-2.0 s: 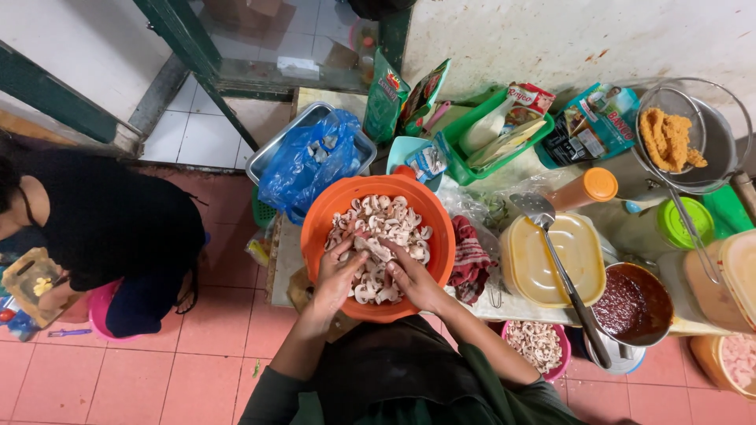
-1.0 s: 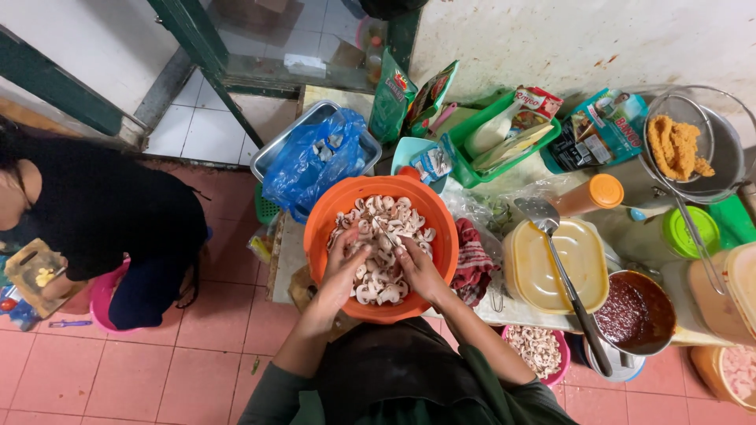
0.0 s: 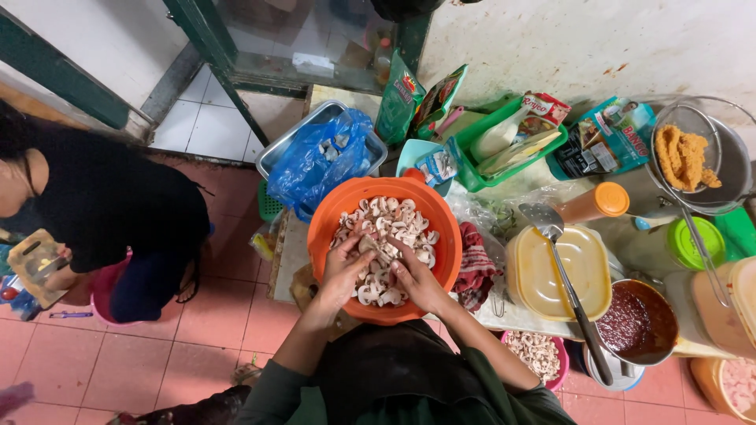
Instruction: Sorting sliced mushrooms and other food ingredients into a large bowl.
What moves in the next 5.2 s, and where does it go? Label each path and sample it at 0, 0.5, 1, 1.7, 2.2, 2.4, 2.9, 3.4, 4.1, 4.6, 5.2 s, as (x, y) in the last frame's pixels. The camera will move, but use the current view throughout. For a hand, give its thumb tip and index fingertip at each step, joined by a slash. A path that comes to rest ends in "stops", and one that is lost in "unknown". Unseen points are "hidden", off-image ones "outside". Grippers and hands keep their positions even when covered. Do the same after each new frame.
small knife: (378, 247) (386, 245) (383, 253) (388, 247) (399, 248) (398, 248) (384, 240) (390, 252) (393, 254) (381, 258) (379, 251)
white button mushroom: hidden hidden hidden hidden hidden hidden (352, 218) (382, 259) (372, 252) (377, 259) (372, 251)
left hand: (378, 252)/(371, 232) (388, 262)/(378, 237) (386, 264)/(381, 242) (379, 255)/(365, 225) (334, 155)/(335, 149) (330, 163)/(334, 152) (361, 229)/(353, 206) (389, 272)/(382, 247) (380, 260)/(373, 239) (387, 268)/(384, 247) (380, 257)/(380, 240)
right hand: (395, 264)/(385, 240) (398, 255)/(388, 239) (392, 261)/(381, 245) (401, 260)/(392, 240) (404, 251)/(402, 237) (403, 249)/(400, 237) (395, 253)/(386, 230) (402, 264)/(388, 246) (400, 262)/(390, 243) (394, 267)/(383, 250) (393, 267)/(381, 250)

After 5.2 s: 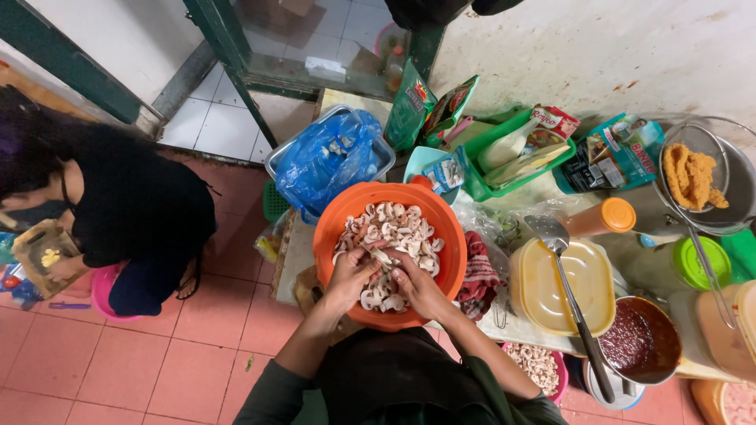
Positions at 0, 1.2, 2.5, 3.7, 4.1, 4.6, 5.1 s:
small knife: (383, 254) (408, 241) (387, 261) (415, 259) (407, 251) (406, 243) (403, 243)
white button mushroom: hidden (321, 159) (380, 261) hidden hidden hidden hidden
left hand: (384, 260)/(384, 243) (326, 166)/(315, 153) (388, 271)/(386, 255) (338, 206)/(339, 190) (348, 145)/(348, 144) (338, 146)/(342, 146) (316, 147)/(317, 136)
right hand: (396, 270)/(385, 254) (412, 245)/(412, 226) (401, 281)/(388, 261) (418, 259)/(412, 244) (412, 253)/(410, 240) (410, 246)/(409, 232) (408, 247)/(405, 235)

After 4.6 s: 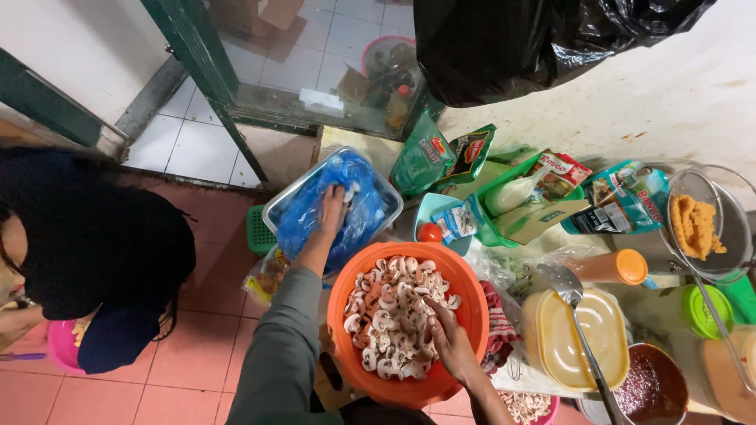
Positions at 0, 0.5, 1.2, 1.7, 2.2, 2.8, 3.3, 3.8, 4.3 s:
small knife: (425, 314) (424, 317) (424, 335) (419, 348) (420, 340) (433, 325) (421, 340) (415, 336) (440, 334)
white button mushroom: hidden (334, 209) (405, 328) (410, 345) (404, 331) hidden hidden hidden hidden
white button mushroom: hidden (326, 226) hidden hidden hidden (410, 335) (412, 338) (400, 324) (400, 335)
left hand: (340, 188)/(342, 187) (326, 208)/(326, 194) (416, 343)/(410, 321) (418, 353)/(411, 341) (412, 344)/(408, 323) (419, 346)/(411, 318) (421, 351)/(414, 327) (409, 333)/(406, 323) (410, 339)/(404, 317)
right hand: (432, 320)/(427, 300) (431, 323)/(424, 305) (436, 360)/(429, 328) (426, 362)/(420, 338) (437, 368)/(425, 340) (448, 342)/(435, 322) (431, 352)/(422, 333) (433, 362)/(418, 337) (445, 343)/(437, 315)

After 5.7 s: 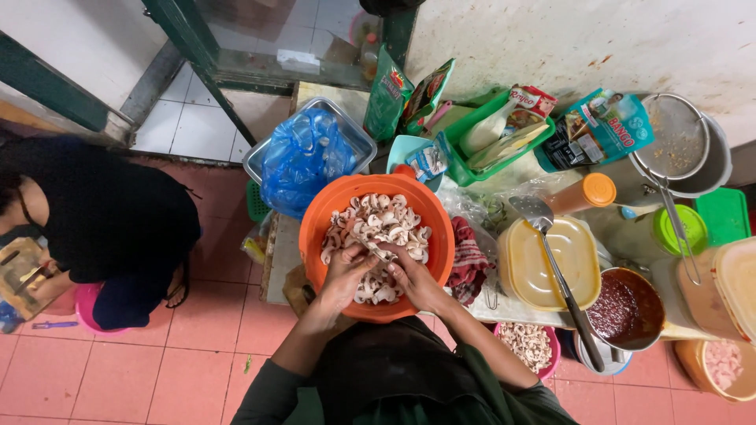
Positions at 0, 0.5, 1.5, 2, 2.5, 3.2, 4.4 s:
small knife: (374, 247) (374, 249) (409, 244) (400, 233) (372, 226) (382, 242) (407, 245)
white button mushroom: hidden hidden hidden (300, 140) (366, 232) (373, 244) hidden
left hand: (380, 259)/(377, 245) (381, 250)/(377, 237) (313, 152)/(317, 148) (305, 155)/(296, 129) (377, 249)/(372, 229) (385, 253)/(380, 245) (325, 189)/(324, 177)
right hand: (389, 265)/(377, 245) (389, 267)/(377, 245) (402, 253)/(407, 235) (404, 249)/(397, 223) (391, 252)/(379, 227) (394, 269)/(383, 246) (409, 251)/(403, 233)

